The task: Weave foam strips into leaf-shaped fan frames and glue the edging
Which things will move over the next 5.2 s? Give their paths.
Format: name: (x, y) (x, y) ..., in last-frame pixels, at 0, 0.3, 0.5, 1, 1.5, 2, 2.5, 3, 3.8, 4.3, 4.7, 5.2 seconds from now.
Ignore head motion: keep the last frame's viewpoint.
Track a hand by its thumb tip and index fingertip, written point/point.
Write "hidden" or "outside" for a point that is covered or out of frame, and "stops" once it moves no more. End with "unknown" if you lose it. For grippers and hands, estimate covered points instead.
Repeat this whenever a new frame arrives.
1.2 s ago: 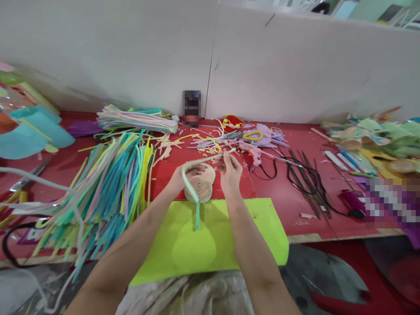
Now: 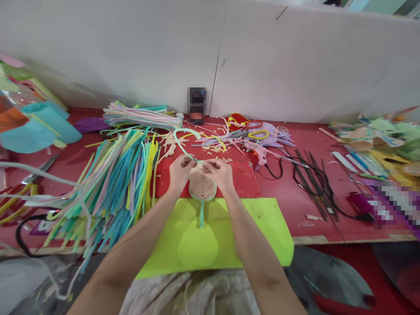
mint green pipe cleaner: (179, 143) (183, 144) (189, 142) (205, 142) (174, 155) (200, 185) (208, 160) (174, 159) (203, 164) (205, 162) (206, 161) (208, 161)
left hand: (195, 161)/(195, 157) (195, 162)/(197, 163) (195, 163)/(196, 165) (196, 160)/(201, 155) (189, 154)/(203, 160) (210, 158)/(212, 160) (208, 165)/(209, 164) (205, 164)/(205, 165) (203, 163)/(206, 162) (205, 162)/(205, 160) (207, 166)/(207, 158) (206, 168)/(208, 160)
right hand: (206, 162)/(205, 163) (204, 165)/(205, 167) (202, 166)/(202, 168) (208, 162)/(206, 161) (212, 164)/(206, 157) (214, 160)/(212, 157) (212, 159)/(211, 160) (212, 160)/(211, 163) (210, 162)/(209, 164) (211, 160)/(209, 163) (212, 159)/(211, 163) (213, 159)/(214, 165)

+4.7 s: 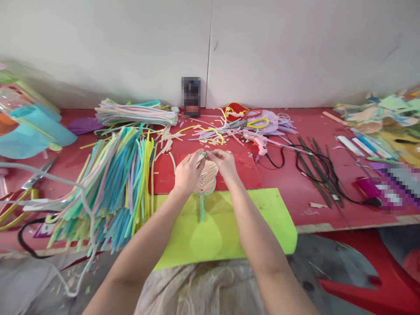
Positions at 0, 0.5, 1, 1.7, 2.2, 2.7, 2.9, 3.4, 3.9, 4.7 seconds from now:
mint green pipe cleaner: (203, 155) (204, 154) (167, 174) (202, 156) (203, 158) (198, 170) (200, 173) (204, 154) (202, 156) (189, 156)
left hand: (203, 160)/(203, 151) (203, 161)/(205, 153) (202, 164)/(208, 157) stops

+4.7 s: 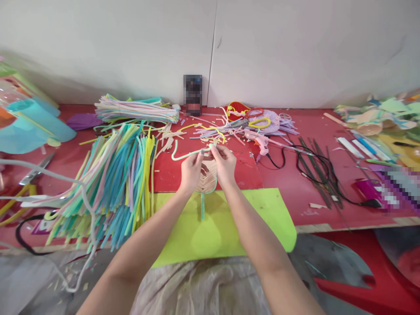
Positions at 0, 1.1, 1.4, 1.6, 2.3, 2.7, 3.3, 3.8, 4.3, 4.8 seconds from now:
mint green pipe cleaner: (190, 154) (177, 146) (185, 137) (198, 140) (205, 165) (206, 153) (214, 160) (211, 161) (206, 168) (208, 169)
left hand: (203, 153)/(207, 158) (190, 149)/(190, 149) (188, 150)/(190, 144) (191, 151)/(195, 144) (207, 154)/(204, 145) (204, 154)/(204, 155) (213, 158)/(221, 162) (204, 159)/(208, 163) (201, 152)/(202, 153) (203, 154)/(201, 155)
right hand: (214, 147)/(211, 147) (206, 153)/(204, 154) (200, 159)/(197, 159) (200, 159)/(196, 159) (214, 150)/(212, 149) (214, 148)/(212, 147) (229, 143)/(226, 143) (218, 147)/(216, 148) (207, 155)/(207, 155) (208, 154)/(207, 156)

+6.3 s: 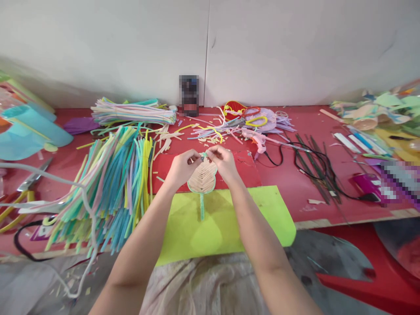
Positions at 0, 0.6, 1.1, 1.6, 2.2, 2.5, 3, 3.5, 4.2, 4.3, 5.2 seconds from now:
mint green pipe cleaner: (203, 156) (201, 156) (201, 154) (201, 155) (196, 173) (198, 175) (196, 165) (194, 170) (205, 155) (203, 152) (206, 148)
left hand: (200, 160)/(201, 162) (200, 157)/(201, 158) (197, 154)/(199, 155) (200, 155)/(202, 155) (201, 154)/(203, 156) (203, 157)/(204, 158) (204, 160)/(207, 162) (206, 160)/(206, 164) (205, 159)/(208, 162) (203, 156)/(206, 160) (204, 160)/(207, 153)
right hand: (207, 151)/(208, 155) (206, 154)/(206, 157) (209, 149)/(205, 153) (207, 152)/(207, 154) (208, 150)/(207, 153) (207, 151)/(206, 154) (209, 149)/(208, 153) (207, 152)/(206, 155) (218, 144)/(212, 148) (225, 141)/(213, 145) (229, 141)/(225, 141)

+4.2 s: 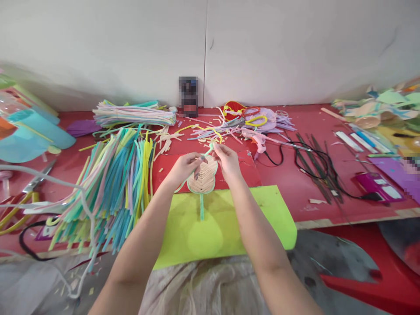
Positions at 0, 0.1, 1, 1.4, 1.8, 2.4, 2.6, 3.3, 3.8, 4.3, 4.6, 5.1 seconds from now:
mint green pipe cleaner: (203, 156) (202, 153) (204, 149) (190, 153) (180, 152) (183, 152) (182, 147) (203, 134) (213, 156) (193, 182) (201, 155) (202, 157)
left hand: (203, 159)/(206, 163) (201, 157)/(205, 161) (203, 160)/(205, 154) (200, 153)/(203, 153) (196, 151)/(197, 153) (195, 152)/(197, 155) (192, 152)/(192, 153) (197, 153)/(201, 146) (197, 154)/(199, 152) (203, 156)/(205, 160) (203, 158)/(201, 154) (200, 158)/(202, 155)
right hand: (216, 144)/(211, 148) (223, 141)/(212, 146) (227, 141)/(224, 142) (211, 147)/(210, 147) (206, 150)/(206, 150) (206, 150)/(206, 151) (203, 153)/(202, 154) (207, 153)/(204, 153) (205, 155)/(202, 154) (205, 152)/(204, 152) stops

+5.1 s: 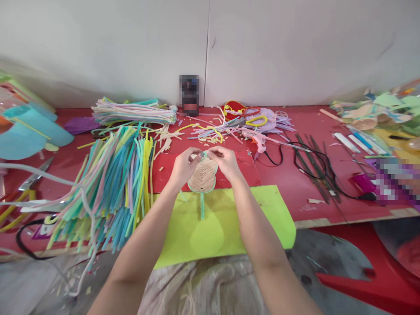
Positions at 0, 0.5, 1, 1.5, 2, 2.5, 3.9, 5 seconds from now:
mint green pipe cleaner: (203, 156) (202, 154) (202, 154) (200, 153) (204, 151) (203, 153) (183, 154) (184, 144)
left hand: (202, 157)/(203, 154) (200, 155)/(202, 157) (198, 154)/(200, 156) (197, 152)/(201, 155) (201, 156)/(203, 156) (201, 156)/(204, 153) (199, 152)/(199, 153) (194, 152)/(194, 151)

